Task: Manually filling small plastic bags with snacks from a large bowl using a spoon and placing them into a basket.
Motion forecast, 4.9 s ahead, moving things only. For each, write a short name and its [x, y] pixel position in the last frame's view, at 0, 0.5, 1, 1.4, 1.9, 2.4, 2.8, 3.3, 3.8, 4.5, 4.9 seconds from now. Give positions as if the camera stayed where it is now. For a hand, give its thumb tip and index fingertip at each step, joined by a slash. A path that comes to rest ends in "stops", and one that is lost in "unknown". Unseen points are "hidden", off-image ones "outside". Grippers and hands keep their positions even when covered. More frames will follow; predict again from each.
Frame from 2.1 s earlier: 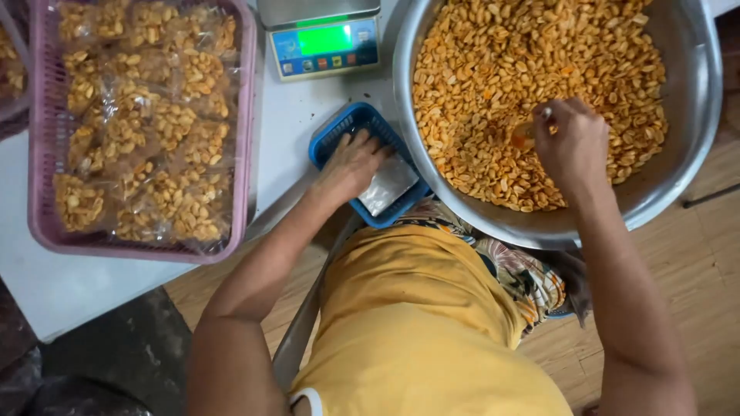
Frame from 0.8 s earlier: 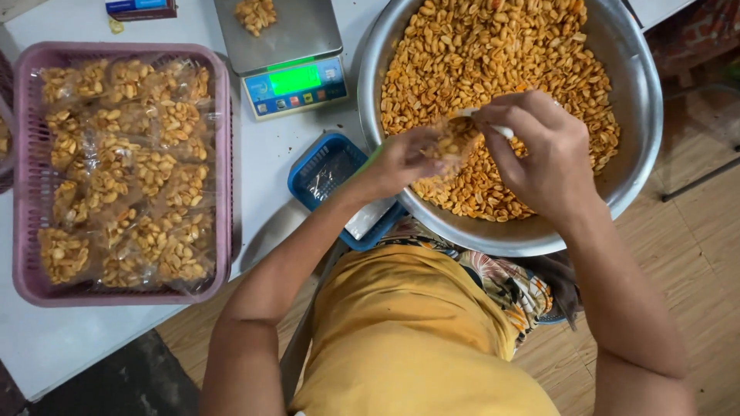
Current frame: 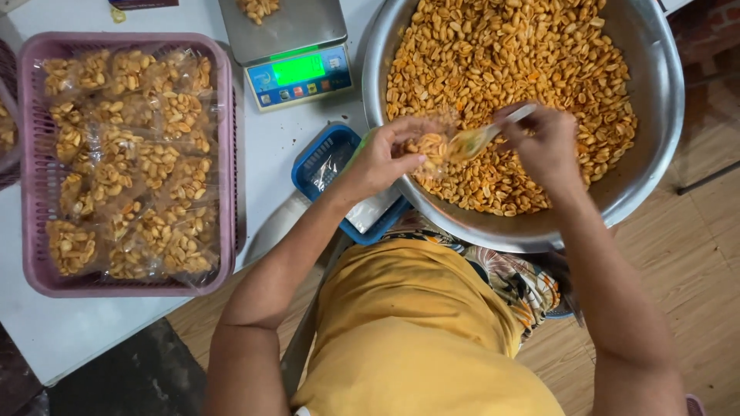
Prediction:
white plastic spoon: [488, 132] [552, 98] [529, 131] [515, 136] [520, 163] [550, 160] [474, 162] [498, 120] [542, 106] [547, 107] [521, 144]
small clear bag of peanuts: [259, 8] [259, 8] [259, 8] [186, 49] [66, 176] hidden hidden hidden hidden hidden hidden
small clear bag of peanuts: [429, 150] [468, 145] outside [307, 5] stops
small clear bag of peanuts: hidden hidden hidden hidden hidden [347, 182] [335, 176] [435, 166] [471, 157] [470, 175] [366, 94]
left hand: [423, 158]/[436, 131] [471, 161]/[473, 133] [319, 21]/[327, 8] outside/[232, 15] [91, 149]/[81, 153] [366, 186]/[355, 180] [336, 165]/[340, 151] [434, 166]/[434, 162] [464, 172]/[476, 149] [472, 164]/[473, 164] unknown
right hand: [504, 124]/[497, 120] [579, 79]/[581, 81] [550, 115]/[545, 118] [531, 120]/[531, 122] [531, 148]/[541, 152] [564, 147]/[564, 167] [474, 155]/[476, 156] [520, 107]/[514, 108] [565, 89]/[565, 90] [570, 89]/[571, 93] [543, 129]/[532, 127]

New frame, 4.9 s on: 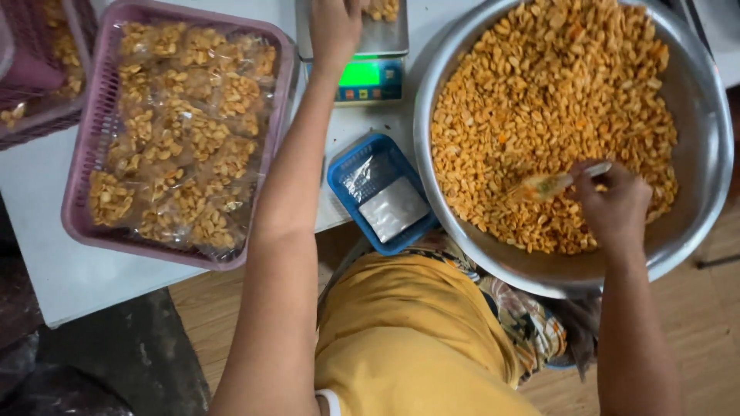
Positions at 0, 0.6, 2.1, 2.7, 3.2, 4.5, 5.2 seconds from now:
white plastic spoon: [561, 181] [553, 186] [543, 138] [490, 149] [553, 120] [538, 170] [533, 184]
small clear bag of peanuts: [382, 9] [257, 45] hidden hidden hidden hidden hidden
small clear bag of peanuts: [422, 104] outside outside outside outside outside [94, 181]
small clear bag of peanuts: hidden hidden [446, 158] [443, 145] [467, 147] [372, 14] [372, 14]
right hand: [585, 171]/[574, 168] [569, 172]/[571, 174] [563, 129]/[563, 127] [494, 146]/[491, 146] [568, 112]/[562, 113] [555, 165]/[553, 159] [550, 169]/[555, 171]

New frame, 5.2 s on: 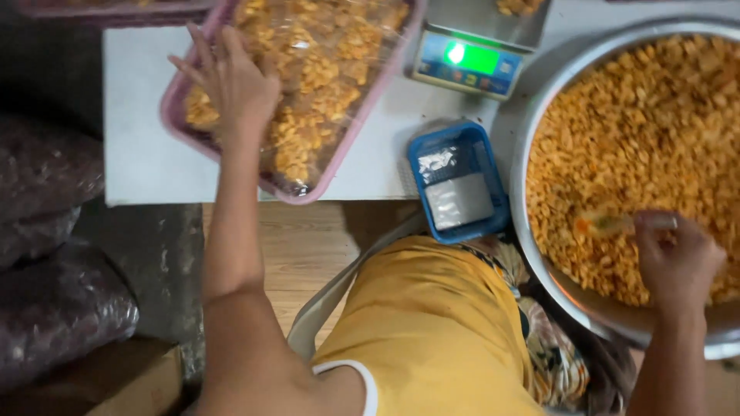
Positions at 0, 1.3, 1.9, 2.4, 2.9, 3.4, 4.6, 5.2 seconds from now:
white plastic spoon: [619, 223] [686, 185] [730, 198] [700, 216] [650, 221] [641, 227] [609, 180] [699, 182]
small clear bag of peanuts: [519, 6] [519, 6] [519, 6] [519, 6] [514, 11] [229, 23] hidden hidden
small clear bag of peanuts: hidden [585, 196] [600, 206] [614, 44] outside stops
small clear bag of peanuts: hidden hidden hidden hidden hidden hidden [483, 184] [610, 189]
left hand: [272, 54]/[256, 38] [576, 201]/[581, 193] [577, 218]/[611, 197] [615, 34]/[613, 33] [516, 23]/[522, 18] [260, 11]/[257, 6] [493, 169]/[499, 163] [582, 208]/[608, 174]
right hand: [645, 214]/[649, 217] [715, 185]/[709, 180] outside [738, 212]/[732, 212] [683, 212]/[681, 216] [670, 220]/[667, 223] [623, 173]/[620, 171] [727, 184]/[726, 180]

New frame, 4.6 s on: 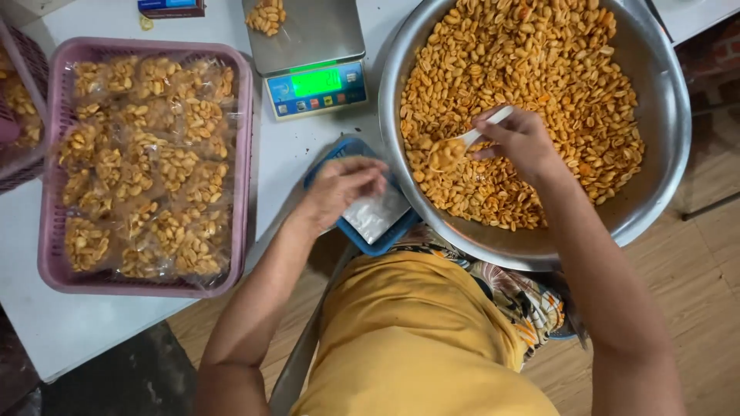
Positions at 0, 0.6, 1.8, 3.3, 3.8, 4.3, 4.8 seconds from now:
white plastic spoon: [472, 136] [515, 118] [526, 145] [522, 148] [473, 170] [532, 126] [523, 125]
small clear bag of peanuts: [372, 191] [472, 147] [329, 27] stops
small clear bag of peanuts: hidden hidden hidden hidden [349, 179] [433, 165] [464, 158]
left hand: [374, 173]/[377, 164] [460, 171]/[467, 132] [270, 17]/[274, 15] [266, 175]/[247, 156] [355, 176]/[360, 174] [432, 180]/[433, 174] [464, 176]/[470, 144]
right hand: [478, 126]/[477, 124] [534, 111]/[531, 108] [545, 130]/[542, 131] [544, 124]/[551, 143] [476, 164]/[477, 160] [543, 112]/[539, 112] [538, 123]/[535, 123]

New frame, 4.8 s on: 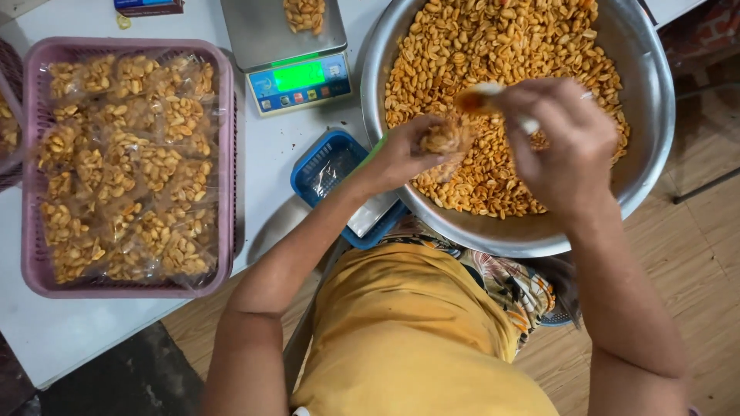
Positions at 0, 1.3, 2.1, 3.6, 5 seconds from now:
white plastic spoon: [495, 104] [492, 158] [504, 149] [449, 147] [481, 156]
small clear bag of peanuts: [304, 14] [418, 125] [479, 195] hidden hidden
small clear bag of peanuts: [445, 143] [247, 15] stops
small clear bag of peanuts: hidden hidden hidden [355, 181] outside
left hand: [445, 160]/[449, 128] [418, 109]/[405, 106] [484, 192]/[483, 186] [360, 167]/[366, 160] outside/[341, 3]
right hand: [510, 100]/[506, 101] [497, 153]/[495, 147] [501, 155]/[496, 148] [452, 145]/[451, 141] [486, 151]/[482, 143]

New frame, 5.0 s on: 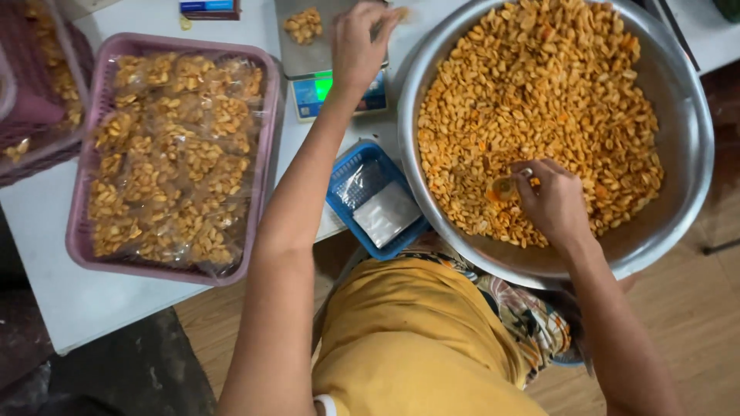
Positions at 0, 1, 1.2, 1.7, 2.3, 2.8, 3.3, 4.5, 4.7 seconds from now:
white plastic spoon: [512, 181] [493, 177] [509, 173] [590, 145] [585, 144] [541, 190] [527, 195] [526, 148] [529, 149]
small clear bag of peanuts: [303, 25] [434, 116] [458, 141] [496, 189] [488, 175] [160, 119] hidden hidden hidden
small clear bag of peanuts: [393, 17] [350, 36] stops
small clear bag of peanuts: hidden hidden hidden hidden hidden hidden [371, 196] [475, 173] [496, 173]
left hand: [399, 21]/[394, 23] [421, 61]/[443, 72] [467, 141]/[478, 112] [486, 208]/[508, 174] [485, 175]/[490, 170] [198, 111]/[184, 101] [387, 202]/[377, 191] [472, 182]/[473, 163] [482, 191]/[496, 161]
right hand: [517, 177]/[514, 168] [510, 172]/[504, 166] [526, 167]/[520, 165] [614, 134]/[609, 134] [608, 140]/[609, 135] [555, 182]/[555, 192] [539, 193]/[544, 187] [548, 142]/[537, 143] [539, 157]/[536, 158]

